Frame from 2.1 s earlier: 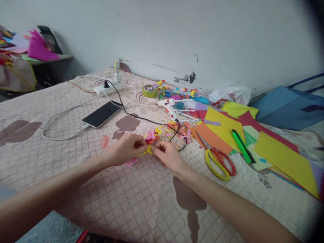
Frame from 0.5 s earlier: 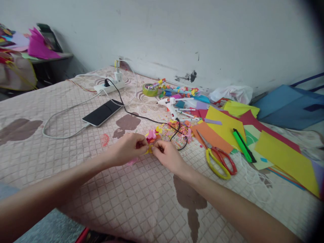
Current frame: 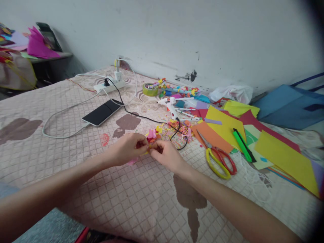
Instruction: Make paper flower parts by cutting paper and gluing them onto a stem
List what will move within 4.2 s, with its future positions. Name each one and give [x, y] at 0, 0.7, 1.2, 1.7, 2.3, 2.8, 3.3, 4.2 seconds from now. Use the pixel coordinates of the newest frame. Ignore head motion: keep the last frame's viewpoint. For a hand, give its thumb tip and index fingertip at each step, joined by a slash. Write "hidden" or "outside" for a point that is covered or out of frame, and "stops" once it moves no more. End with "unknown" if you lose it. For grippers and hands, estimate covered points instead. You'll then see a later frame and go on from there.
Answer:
pink and yellow paper flower craft: [145, 146] [145, 146] [145, 146] [144, 147] [141, 146] [141, 146] [137, 146] [135, 148]
left hand: [148, 148]/[144, 153] [146, 147]/[144, 151] [146, 147]/[144, 151] [145, 145]/[142, 151] [137, 135]/[134, 138] [135, 133]/[137, 135] [136, 129]/[140, 133] [140, 133]/[145, 131]
right hand: [151, 151]/[152, 155] [152, 152]/[154, 154] [152, 150]/[154, 153] [157, 144]/[159, 151] [160, 146]/[163, 153] [160, 147]/[162, 154] [143, 143]/[141, 138] [141, 144]/[137, 148]

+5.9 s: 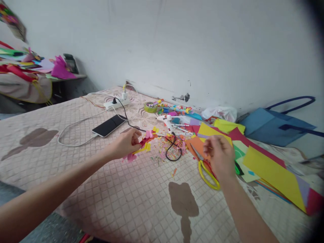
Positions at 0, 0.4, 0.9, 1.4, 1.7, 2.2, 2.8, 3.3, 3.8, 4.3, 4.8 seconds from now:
pink and yellow paper flower craft: [144, 143] [152, 145] [151, 142] [151, 149] [150, 151] [151, 142] [152, 151] [149, 139] [130, 120] [141, 115] [138, 121]
left hand: [142, 145]/[142, 137] [151, 147]/[152, 137] [147, 146]/[148, 137] [151, 149]/[153, 138] [150, 150]/[153, 138] [144, 145]/[146, 135] [152, 149]/[154, 138] [143, 143]/[143, 132] [132, 123]/[126, 115] [141, 119]/[139, 112] [135, 116]/[134, 115]
right hand: [212, 137]/[210, 141] [164, 146]/[155, 144] [177, 136]/[177, 139] [159, 146]/[154, 151] [156, 147]/[154, 152] [188, 131]/[187, 133] [158, 145]/[157, 151] [208, 127]/[208, 128] [272, 130]/[271, 131] [217, 131]/[215, 134] [187, 141]/[185, 143]

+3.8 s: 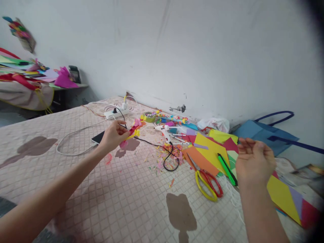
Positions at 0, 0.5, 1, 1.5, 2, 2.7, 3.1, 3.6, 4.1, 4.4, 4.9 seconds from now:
pink and yellow paper flower craft: [132, 131] [141, 126] [138, 131] [138, 131] [138, 131] [138, 130] [140, 130] [141, 135] [139, 136] [136, 137] [136, 137]
left hand: [132, 133]/[127, 125] [140, 129]/[139, 122] [135, 126]/[134, 124] [137, 124]/[136, 124] [169, 153]/[173, 152] [135, 126]/[134, 127] [138, 133]/[136, 129] [135, 137]/[136, 129] [133, 133]/[132, 131] [128, 130]/[129, 128] [144, 136]/[143, 131]
right hand: [258, 142]/[257, 143] [211, 143]/[210, 145] [184, 151]/[182, 153] [176, 157]/[177, 165] [174, 157]/[172, 162] [176, 167]/[173, 158] [177, 170]/[173, 164] [176, 172]/[172, 166] stops

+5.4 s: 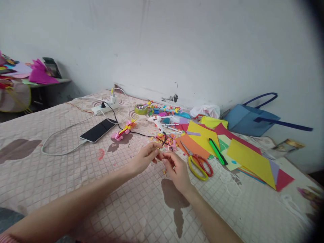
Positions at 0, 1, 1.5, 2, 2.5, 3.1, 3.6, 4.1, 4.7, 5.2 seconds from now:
left hand: [160, 151]/[163, 149] [165, 167]/[157, 169] [166, 164]/[159, 175] [163, 165]/[163, 167] [164, 169]/[165, 169] [163, 171]/[155, 174] [152, 158]/[152, 158] [156, 160]/[152, 164] [156, 160]/[156, 164] [158, 162]/[158, 165]
right hand: [165, 159]/[162, 159] [174, 155]/[174, 161] [170, 159]/[167, 157] [171, 158]/[171, 163] [165, 163]/[165, 167] [176, 158]/[173, 159] [179, 161]/[175, 158] [187, 162]/[184, 166] [179, 162]/[178, 168] [179, 159]/[178, 166]

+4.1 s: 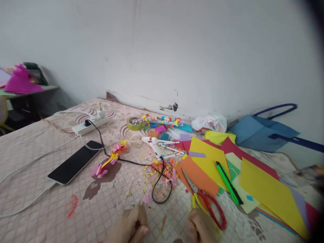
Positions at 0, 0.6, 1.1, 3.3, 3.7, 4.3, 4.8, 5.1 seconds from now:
left hand: [147, 230]/[142, 236] [149, 220]/[149, 225] [152, 222]/[152, 225] unknown
right hand: [193, 221]/[189, 229] [181, 225]/[180, 233] [181, 219]/[180, 228] [196, 152]/[196, 149] [194, 154]/[193, 150] [195, 135]/[195, 132] [206, 136]/[205, 135] [230, 151]/[226, 151]

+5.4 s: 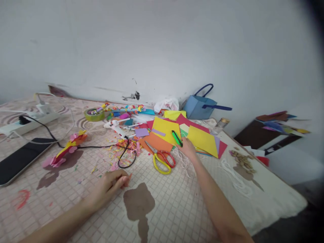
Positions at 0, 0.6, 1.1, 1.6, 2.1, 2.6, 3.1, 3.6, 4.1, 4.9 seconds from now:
green utility knife: [177, 138] [164, 141] stops
large lilac paper sheet: [217, 142] [217, 142] [217, 142] [217, 142] [217, 142] [217, 142] [217, 142] [217, 142] [206, 133] [198, 143]
yellow paper sheet: [203, 140] [204, 141] [204, 130] stops
pale green paper sheet: [184, 131] [184, 131] [184, 131] [184, 131] [184, 131] [196, 139] [194, 140] [192, 139] hidden hidden
left hand: [127, 177]/[127, 186] [130, 176]/[128, 179] [129, 177]/[128, 180] [129, 177]/[127, 179] [129, 177]/[126, 180] [130, 177]/[127, 180] stops
right hand: [178, 144]/[180, 141] [196, 144]/[197, 140] unknown

